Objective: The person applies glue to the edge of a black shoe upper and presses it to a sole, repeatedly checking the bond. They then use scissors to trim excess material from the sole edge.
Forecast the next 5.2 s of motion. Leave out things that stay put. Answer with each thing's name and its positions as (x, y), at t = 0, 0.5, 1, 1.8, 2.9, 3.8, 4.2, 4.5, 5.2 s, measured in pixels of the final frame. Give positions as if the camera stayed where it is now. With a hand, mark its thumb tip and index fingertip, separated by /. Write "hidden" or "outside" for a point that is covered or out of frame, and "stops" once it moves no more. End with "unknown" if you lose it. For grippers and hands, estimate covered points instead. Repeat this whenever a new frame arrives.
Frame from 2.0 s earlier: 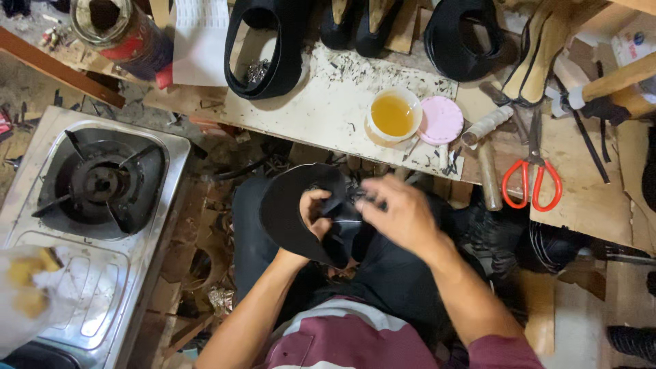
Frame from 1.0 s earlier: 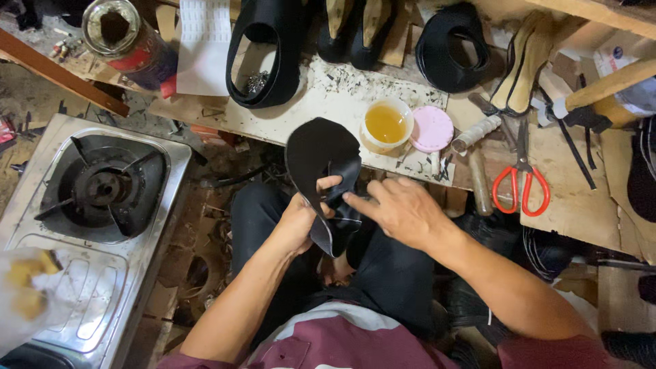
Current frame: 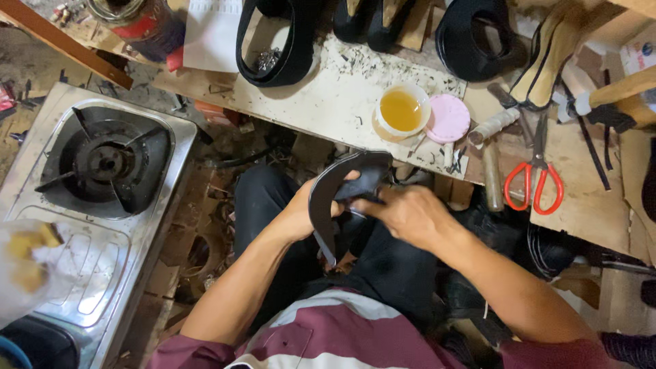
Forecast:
black shoe upper: (340, 195) (314, 197) (288, 194) (338, 212) (340, 194) (324, 205) (251, 210) (259, 202) (294, 235)
left hand: (338, 211)/(353, 179) (323, 196)/(328, 160) (319, 185)/(314, 145) (345, 201)/(346, 165) (330, 189)/(329, 160) (314, 188)/(318, 180) (309, 188)/(312, 181) (322, 185)/(329, 185) (338, 192)/(346, 185)
right hand: (386, 217)/(353, 204) (396, 145)/(401, 120) (391, 165)/(393, 158) (366, 222)/(356, 215) (355, 210)/(363, 169) (361, 185)/(374, 155) (388, 137)/(402, 119) (374, 194)/(370, 177) (381, 210)/(361, 201)

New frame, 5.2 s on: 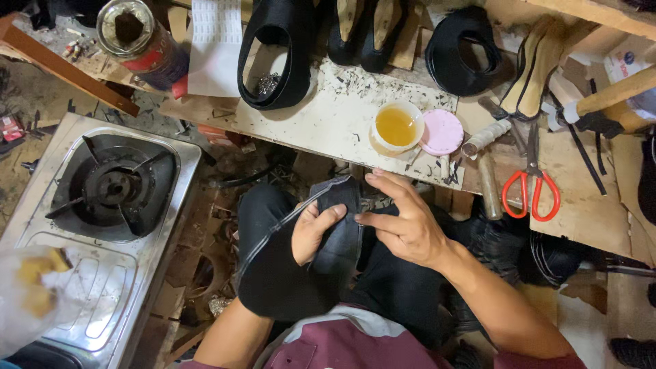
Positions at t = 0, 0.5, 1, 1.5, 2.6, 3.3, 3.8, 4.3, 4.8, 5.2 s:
black shoe upper: (297, 251) (318, 228) (288, 222) (318, 233) (292, 235) (311, 231) (312, 238) (318, 240) (320, 223) (307, 215)
left hand: (339, 207)/(346, 200) (333, 199)/(333, 184) (338, 206)/(346, 199) (333, 194)/(338, 185) (333, 186)/(346, 184) (305, 168)/(313, 163) (319, 176)/(319, 171) (326, 179)/(332, 173) (315, 160)/(312, 167) (325, 199)/(333, 203)
right hand: (381, 223)/(361, 215) (395, 170)/(394, 151) (367, 218)/(349, 194) (383, 212)/(364, 203) (378, 212)/(360, 204) (394, 173)/(383, 159) (364, 209)/(355, 185) (374, 210)/(349, 198) (356, 225)/(351, 187) (381, 155)/(392, 124)

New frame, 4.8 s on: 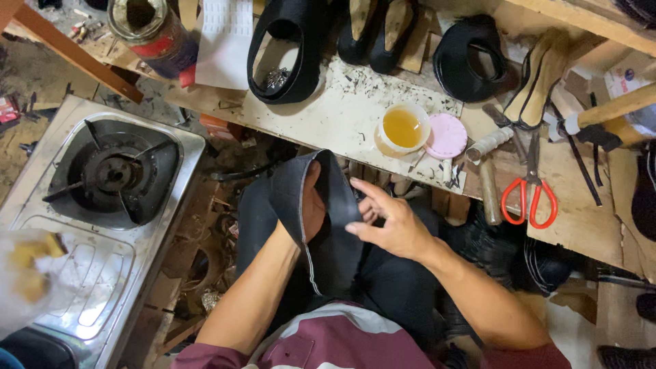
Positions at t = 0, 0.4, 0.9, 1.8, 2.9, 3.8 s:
black shoe upper: (320, 220) (307, 212) (315, 221) (309, 214) (298, 201) (290, 229)
left hand: (318, 157)/(315, 164) (326, 197)/(333, 201) (332, 201)/(338, 204) (324, 189)/(335, 184) (325, 203)/(318, 210) (324, 207)/(337, 208)
right hand: (356, 224)/(352, 186) (384, 156)/(397, 125) (377, 215)/(368, 199) (370, 223)/(360, 201) (380, 229)/(357, 220) (387, 157)/(398, 131)

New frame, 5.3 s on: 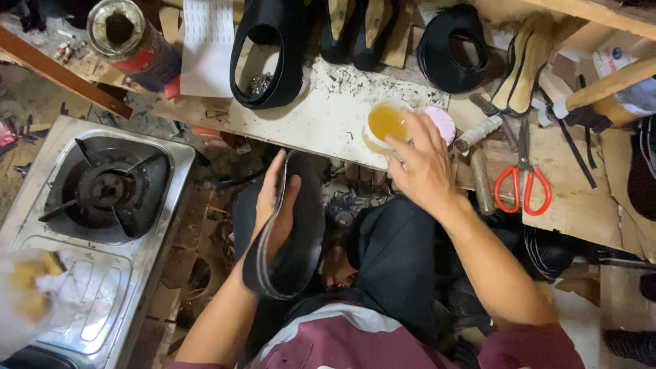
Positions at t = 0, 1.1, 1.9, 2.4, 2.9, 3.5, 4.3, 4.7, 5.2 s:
black shoe upper: (290, 225) (315, 229) (316, 223) (327, 230) (315, 219) (311, 216) (302, 198) (309, 202) (331, 181)
left hand: (294, 180)/(283, 159) (320, 198)/(330, 181) (330, 203)/(323, 217) (341, 214)/(346, 223) (325, 195)/(317, 215) (328, 196)/(322, 210) (323, 190)/(335, 186) (331, 199)/(339, 210) (349, 172)/(359, 173)
right hand: (392, 162)/(388, 144) (372, 202)/(348, 193) (384, 147)/(393, 136) (371, 202)/(354, 188) (373, 214)/(355, 206) (386, 151)/(395, 141) (368, 237)/(346, 227) (363, 219)/(348, 216) (372, 192)/(357, 186)

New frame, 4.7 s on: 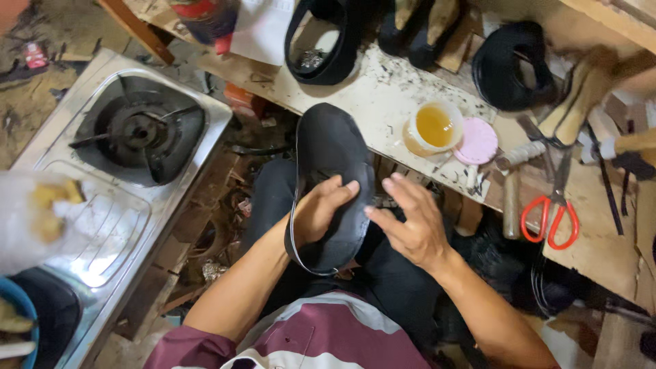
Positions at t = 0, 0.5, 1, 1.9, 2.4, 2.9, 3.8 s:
black shoe upper: (330, 187) (354, 171) (333, 157) (312, 153) (386, 139) (450, 152) outside
left hand: (353, 188)/(358, 201) (375, 165)/(384, 170) (349, 146)/(359, 150) (312, 134)/(321, 156) (348, 173)/(346, 154) (330, 168)/(316, 157) (299, 140)/(294, 122)
right hand: (380, 215)/(368, 208) (393, 190)/(381, 181) (387, 195)/(379, 186) (351, 213)/(387, 157) (423, 184)/(473, 159) (471, 180)/(536, 155) outside

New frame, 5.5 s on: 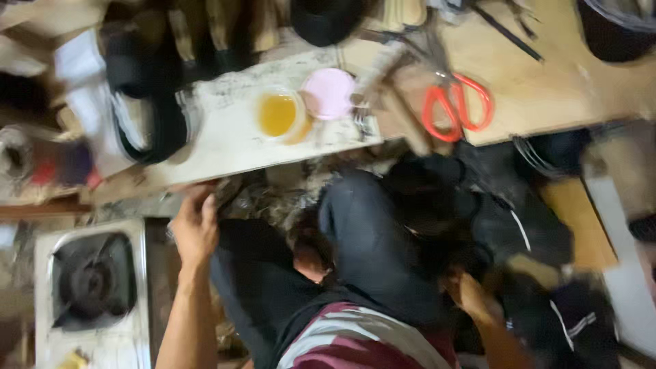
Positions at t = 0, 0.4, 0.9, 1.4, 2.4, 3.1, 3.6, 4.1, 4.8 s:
black shoe upper: (146, 97) (146, 97) (140, 136) (278, 263) (267, 264) (270, 239) (301, 225) (300, 226) (279, 226)
red-handled scissors: (447, 84) (447, 84) (447, 84) (447, 84) (459, 82) (441, 169) (354, 237) (354, 243) (343, 243)
left hand: (211, 196)/(208, 188) (189, 175)/(167, 159) (195, 186)/(196, 180) (311, 223)/(310, 216) (315, 219)/(294, 190) (309, 210)/(281, 176) (315, 208)/(294, 175) (309, 210)/(286, 176) (297, 213)/(275, 179)
right hand: (429, 270)/(432, 264) (448, 235)/(462, 216) (437, 208)/(438, 186) (330, 214)/(325, 187) (473, 111)/(485, 64) (449, 194)/(473, 137) (374, 265)/(381, 198) (373, 273)/(381, 206) (365, 270)/(371, 203)

